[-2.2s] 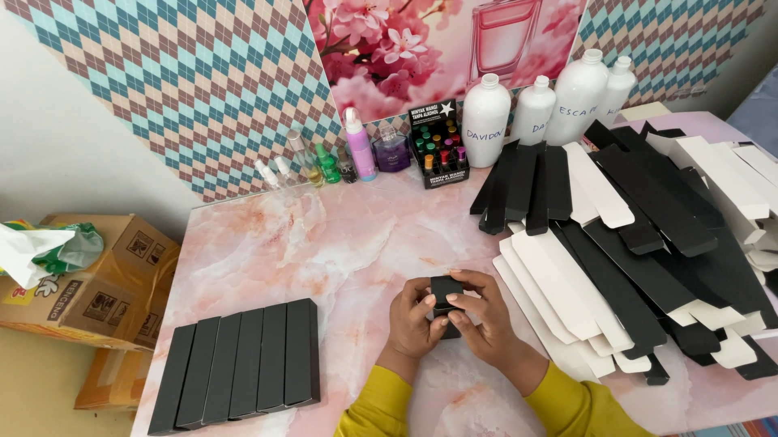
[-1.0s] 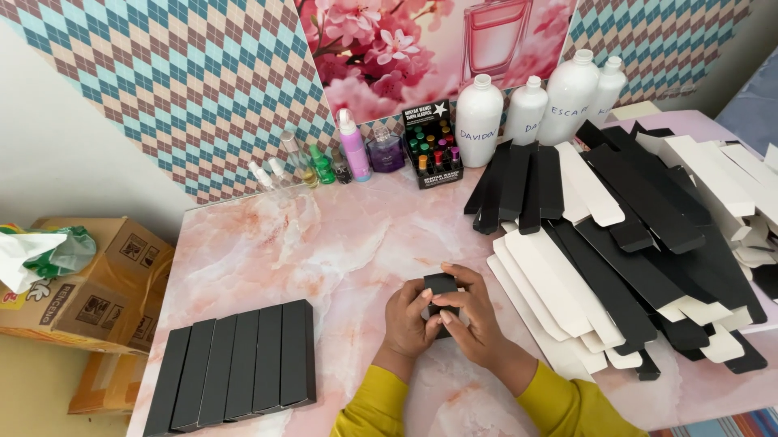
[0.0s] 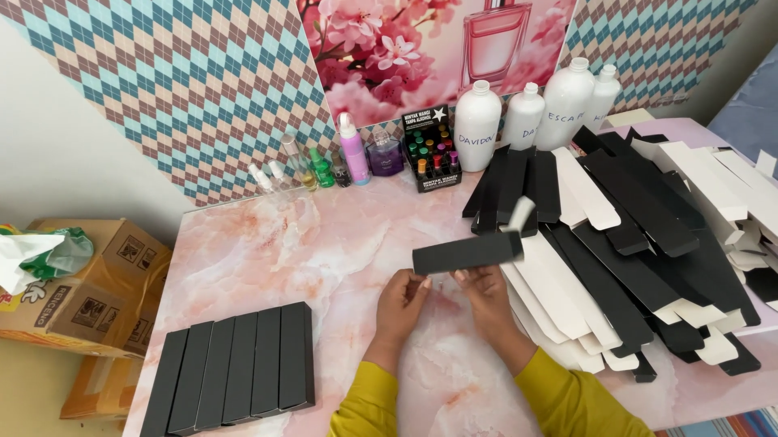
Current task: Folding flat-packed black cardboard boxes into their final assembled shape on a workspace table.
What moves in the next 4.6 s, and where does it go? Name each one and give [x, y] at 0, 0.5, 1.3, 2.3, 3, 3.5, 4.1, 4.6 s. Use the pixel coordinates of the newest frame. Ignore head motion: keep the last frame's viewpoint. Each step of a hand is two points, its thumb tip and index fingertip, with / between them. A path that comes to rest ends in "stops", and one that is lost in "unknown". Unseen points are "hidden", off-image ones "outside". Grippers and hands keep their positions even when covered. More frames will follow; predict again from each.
long black cardboard box: [467, 252] [462, 251] [441, 301] [440, 302] [439, 302] [449, 299] [447, 305] [443, 293]
left hand: [430, 282]/[424, 283] [437, 291]/[409, 258] [446, 321]/[430, 287] [448, 320]/[428, 293] [442, 316]/[435, 296] [441, 288]/[440, 277] [463, 371]/[450, 285] [461, 347]/[429, 283]
right hand: [456, 271]/[464, 257] [445, 280]/[470, 259] [456, 310]/[448, 285] [452, 298]/[445, 294] [449, 307]/[442, 299] [449, 273]/[465, 246] [449, 273]/[462, 255] [432, 315]/[449, 246]

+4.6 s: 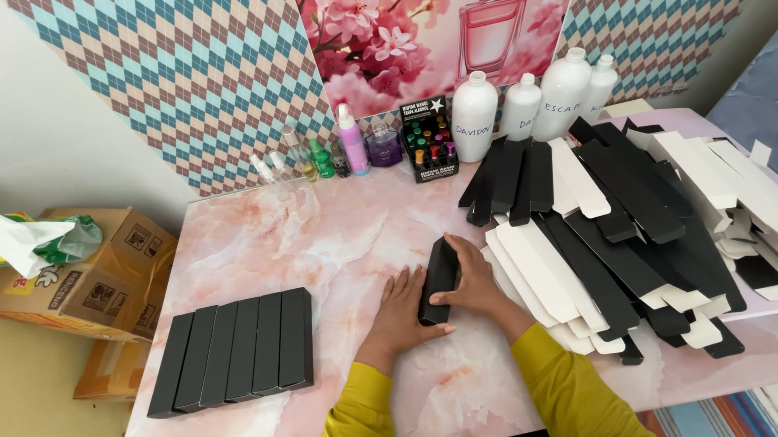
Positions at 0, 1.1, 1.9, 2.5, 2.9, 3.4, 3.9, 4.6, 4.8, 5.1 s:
left hand: [454, 331]/[425, 271] [423, 298]/[409, 257] [443, 331]/[433, 268] [441, 339]/[425, 270] [441, 338]/[436, 270] [441, 338]/[429, 274] [441, 340]/[435, 268] [438, 342]/[432, 266] [442, 342]/[437, 268] [440, 332]/[428, 267]
right hand: [427, 301]/[445, 235] [442, 261]/[461, 228] [464, 247]/[463, 234] [426, 291]/[441, 233] [455, 249]/[459, 233] [426, 280]/[444, 232] [456, 249]/[459, 235] [441, 261]/[452, 234] [452, 250]/[449, 238] [438, 264]/[452, 230]

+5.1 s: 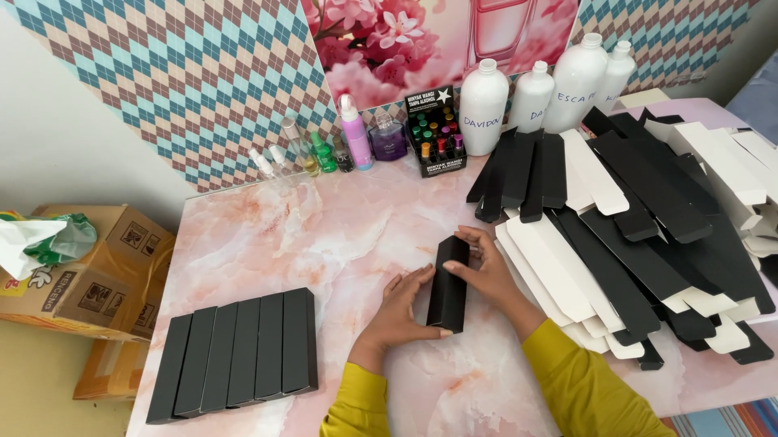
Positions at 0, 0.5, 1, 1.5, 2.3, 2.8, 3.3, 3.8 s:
long black cardboard box: [449, 284] [449, 287] [451, 285] [425, 290] [315, 333] [308, 330] stops
left hand: [448, 337]/[435, 268] [448, 342]/[437, 264] [460, 347]/[447, 272] [418, 341]/[421, 303] [341, 376]/[318, 350] [331, 372]/[310, 346] stops
right hand: [446, 264]/[460, 228] [436, 276]/[458, 225] [453, 253]/[455, 235] [438, 259]/[439, 249] [317, 299]/[302, 289] [311, 299]/[290, 294] stops

